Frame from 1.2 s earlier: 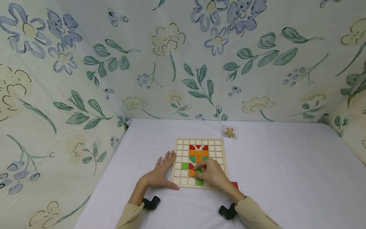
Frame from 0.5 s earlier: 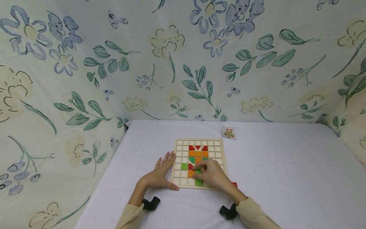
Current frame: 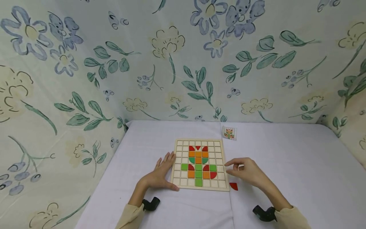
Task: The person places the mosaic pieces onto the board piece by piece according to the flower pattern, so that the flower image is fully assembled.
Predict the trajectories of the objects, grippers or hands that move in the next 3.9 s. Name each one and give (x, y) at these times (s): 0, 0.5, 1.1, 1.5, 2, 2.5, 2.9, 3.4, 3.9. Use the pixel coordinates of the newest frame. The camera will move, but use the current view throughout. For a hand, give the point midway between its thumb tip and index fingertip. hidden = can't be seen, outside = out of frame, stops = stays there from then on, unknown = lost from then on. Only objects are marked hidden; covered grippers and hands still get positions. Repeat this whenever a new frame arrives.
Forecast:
red quarter-circle mosaic piece: (234, 186) (234, 186) (233, 182) (233, 180) (229, 170) (204, 170) (189, 174) (185, 175) hidden
right hand: (229, 170) (241, 183) (239, 185) (239, 183) (234, 173) (209, 173) (193, 175) (189, 177) unknown

